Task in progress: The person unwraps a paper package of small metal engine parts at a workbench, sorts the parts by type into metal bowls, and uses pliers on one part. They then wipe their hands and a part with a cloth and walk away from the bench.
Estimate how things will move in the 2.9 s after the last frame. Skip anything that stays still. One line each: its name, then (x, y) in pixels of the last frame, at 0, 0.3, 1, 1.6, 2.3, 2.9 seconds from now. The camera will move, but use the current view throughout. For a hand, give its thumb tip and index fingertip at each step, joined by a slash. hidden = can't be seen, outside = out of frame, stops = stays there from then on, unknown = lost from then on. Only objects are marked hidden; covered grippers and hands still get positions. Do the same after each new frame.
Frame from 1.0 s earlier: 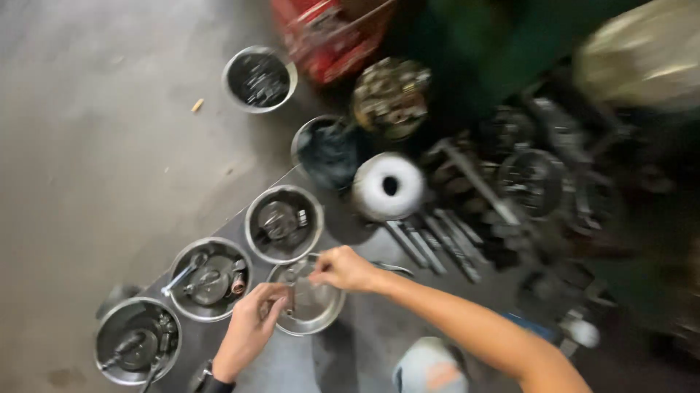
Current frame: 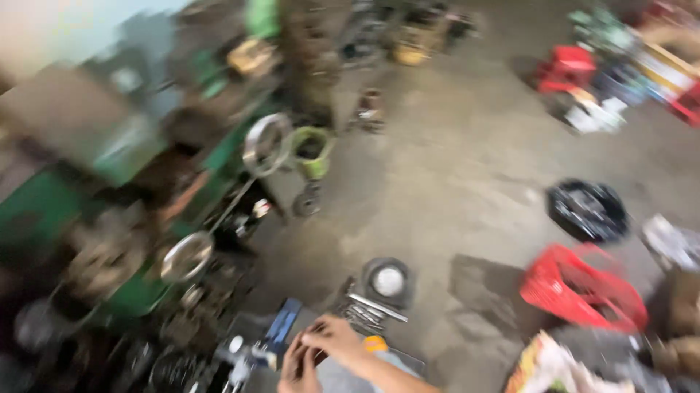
small dark metal engine part: (305, 351) (338, 351) (435, 357) outside (404, 385) (376, 304)
left hand: (306, 345)/(305, 333) (343, 346)/(340, 332) (424, 354)/(430, 355) outside (397, 383)/(401, 387) (376, 306)/(380, 304)
right hand: (305, 341)/(304, 335) (346, 333)/(346, 324) (443, 352)/(452, 340) outside (416, 376)/(423, 369) (380, 296)/(381, 288)

